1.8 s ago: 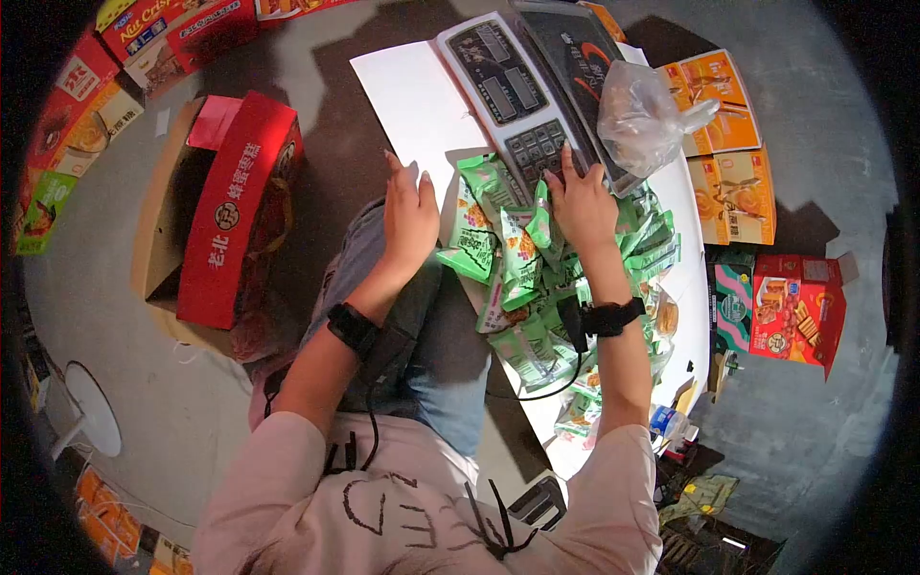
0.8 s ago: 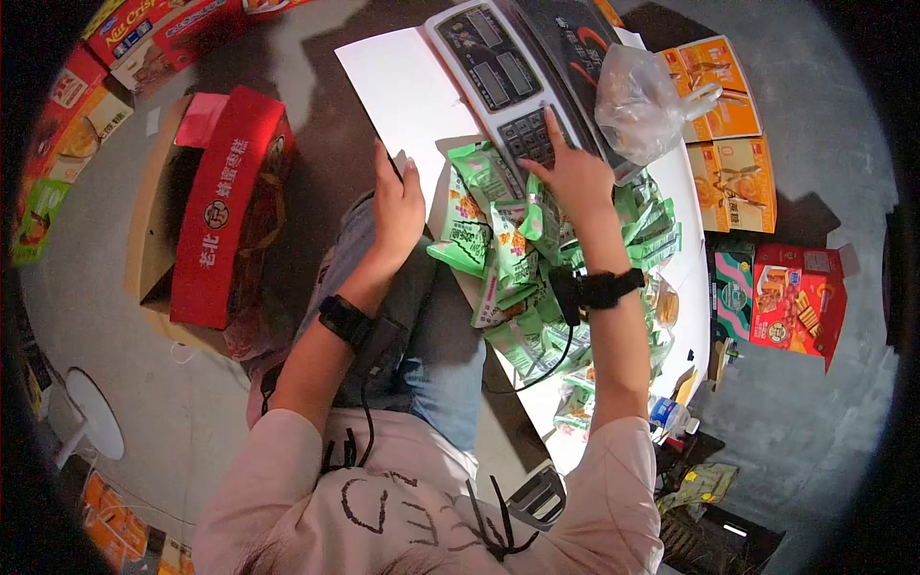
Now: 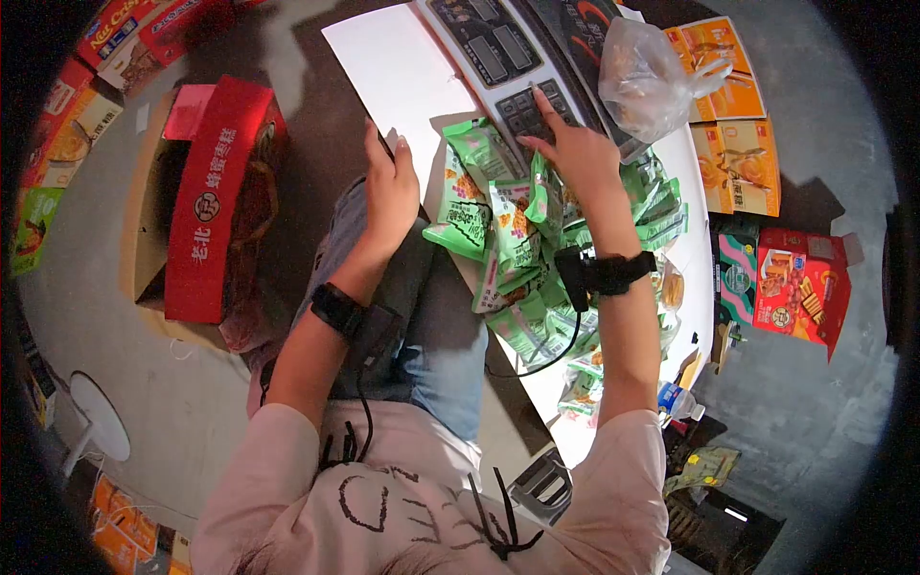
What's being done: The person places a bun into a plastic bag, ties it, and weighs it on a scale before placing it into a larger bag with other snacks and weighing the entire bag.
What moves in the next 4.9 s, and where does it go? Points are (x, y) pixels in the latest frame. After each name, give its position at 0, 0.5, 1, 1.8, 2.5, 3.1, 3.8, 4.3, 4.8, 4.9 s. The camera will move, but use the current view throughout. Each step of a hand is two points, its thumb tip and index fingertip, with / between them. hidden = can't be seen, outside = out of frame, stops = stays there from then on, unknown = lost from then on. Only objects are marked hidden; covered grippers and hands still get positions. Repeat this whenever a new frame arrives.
knotted clear plastic bag with bun: (645, 81) (645, 81) (645, 81) (645, 81) (645, 82) (717, 151) (501, 485) (490, 383) hidden hidden
left hand: (400, 141)/(372, 122) (401, 141)/(371, 122) (401, 141)/(374, 123) (396, 140)/(371, 122) (388, 138)/(366, 123) (395, 140)/(387, 124) (381, 130)/(385, 122) (281, 142)/(299, 130) (188, 343)/(197, 341) (199, 359)/(209, 368)
right hand: (523, 139)/(537, 90) (527, 137)/(542, 91) (540, 151)/(545, 117) (558, 172)/(579, 138) (671, 114)/(699, 120) (785, 169)/(773, 160) (525, 488)/(529, 496) (502, 403)/(500, 403) (496, 376)/(485, 369) (497, 371)/(486, 364)

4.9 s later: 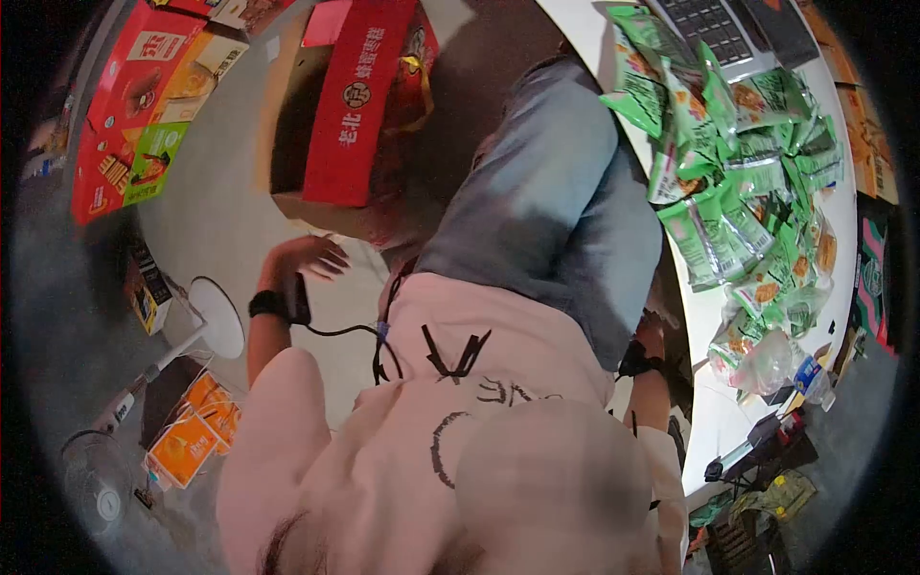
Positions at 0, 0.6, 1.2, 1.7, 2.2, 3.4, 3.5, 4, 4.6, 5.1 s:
translucent plastic bag with red print: (394, 226) (403, 219) (386, 235) (338, 255) (389, 252) hidden outside hidden hidden hidden
left hand: (333, 242)/(343, 253) (394, 229)/(397, 234) (363, 261)/(365, 261) (299, 268)/(304, 267) (353, 276)/(355, 276) (471, 158)/(529, 125) (500, 153)/(559, 119) (609, 126)/(652, 92) outside outside
right hand: (647, 308)/(636, 300) (642, 338)/(644, 325) (632, 329)/(632, 317) (630, 341)/(638, 334) (392, 228)/(361, 188) unknown

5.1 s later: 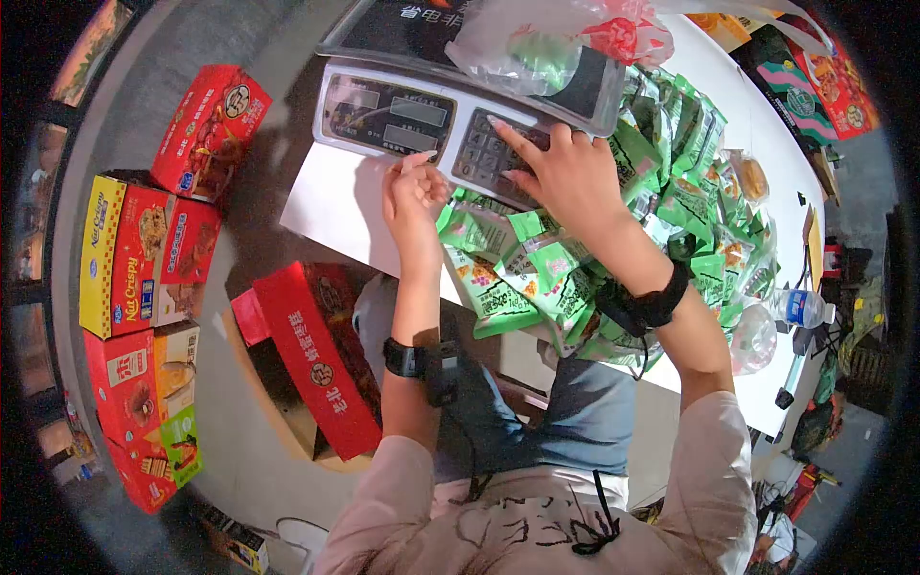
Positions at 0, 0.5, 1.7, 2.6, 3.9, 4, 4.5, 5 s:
translucent plastic bag with red print: (549, 40) (549, 40) (549, 40) (549, 40) (754, 350) (676, 456) (614, 454) (622, 415)
green snack packet: (542, 60) (542, 60) (542, 60) (542, 60) (641, 388) hidden hidden hidden
left hand: (405, 167)/(425, 158) (411, 168)/(437, 163) (402, 170)/(426, 160) (384, 179)/(410, 166) (379, 251)/(398, 226) (409, 324)/(441, 300) (601, 466)/(610, 432) (606, 436)/(607, 413)
right hand: (523, 174)/(503, 123) (527, 184)/(497, 139) (559, 193)/(545, 142) (577, 187)/(560, 145) (840, 341)/(854, 285) (738, 453)/(742, 425) (651, 454)/(648, 442) (696, 415)/(707, 389)

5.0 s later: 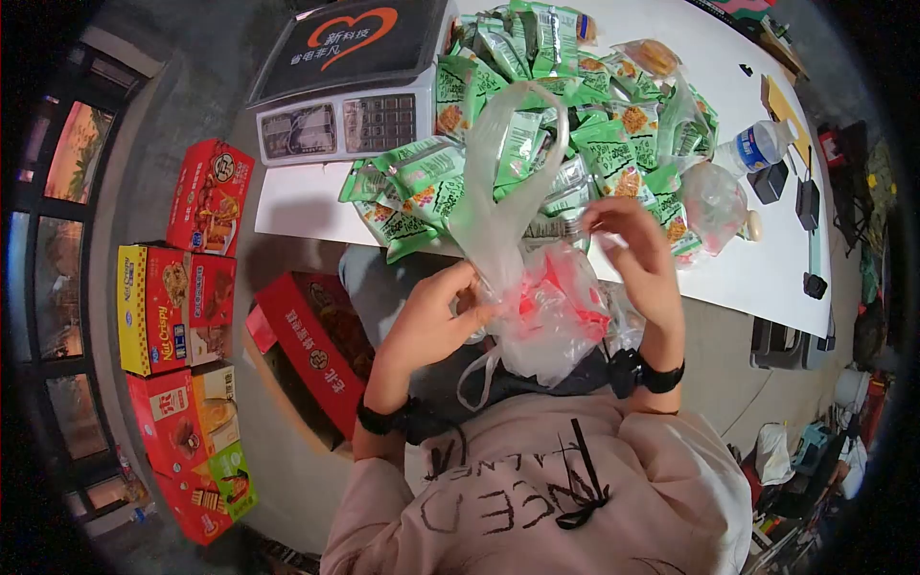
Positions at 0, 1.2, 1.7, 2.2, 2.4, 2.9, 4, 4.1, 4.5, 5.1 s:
translucent plastic bag with red print: (539, 302) (485, 290) (487, 295) (482, 302) (489, 275) (496, 294) (549, 273) (545, 274) (540, 277) (459, 301)
left hand: (498, 314)/(491, 288) (373, 308)/(376, 245) (402, 281)/(391, 243) (422, 277)/(428, 262) (305, 283)/(319, 259) (311, 356)/(351, 346) (488, 367)/(495, 349) (503, 361)/(509, 344) (527, 338)/(527, 324) (412, 297)/(409, 290)
right hand: (595, 261)/(591, 225) (598, 300)/(605, 296) (566, 278)/(586, 264) (549, 300)/(563, 288) (630, 249)/(641, 253) (635, 313)/(629, 285) (519, 353)/(508, 340) (523, 353)/(517, 340) (522, 376)/(542, 352) (553, 346)/(548, 327)

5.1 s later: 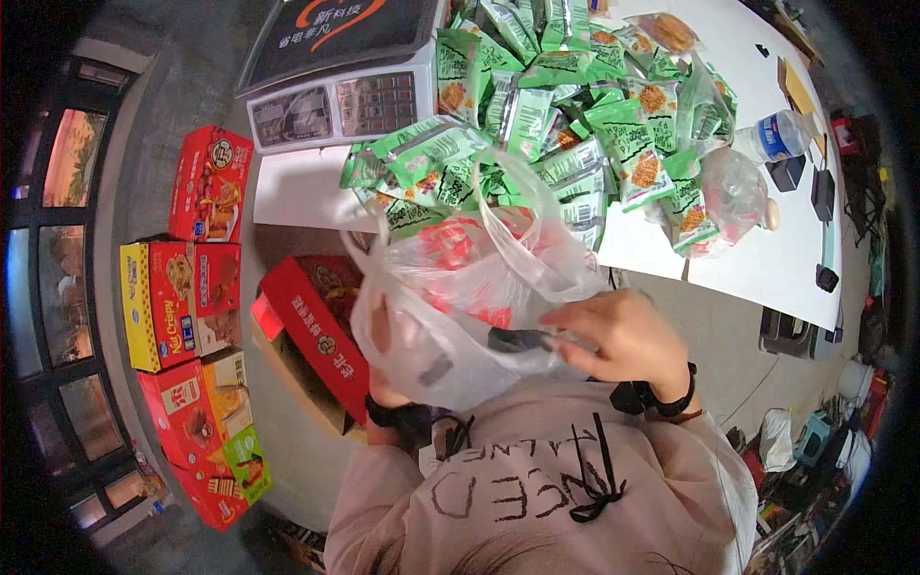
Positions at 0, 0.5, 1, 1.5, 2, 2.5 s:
translucent plastic bag with red print: (467, 295) (525, 269) (501, 275) (484, 295) (466, 315) (449, 334)
green snack packet: hidden hidden (546, 310) (646, 119) (575, 82) (575, 82)
left hand: (417, 297)/(414, 287) (476, 310)/(493, 278) (408, 271)/(441, 246) unknown
right hand: (566, 349)/(561, 328) (505, 311)/(496, 272) (548, 336)/(539, 281) (699, 133)/(614, 108) (524, 299)/(506, 255) (461, 437)/(432, 395)

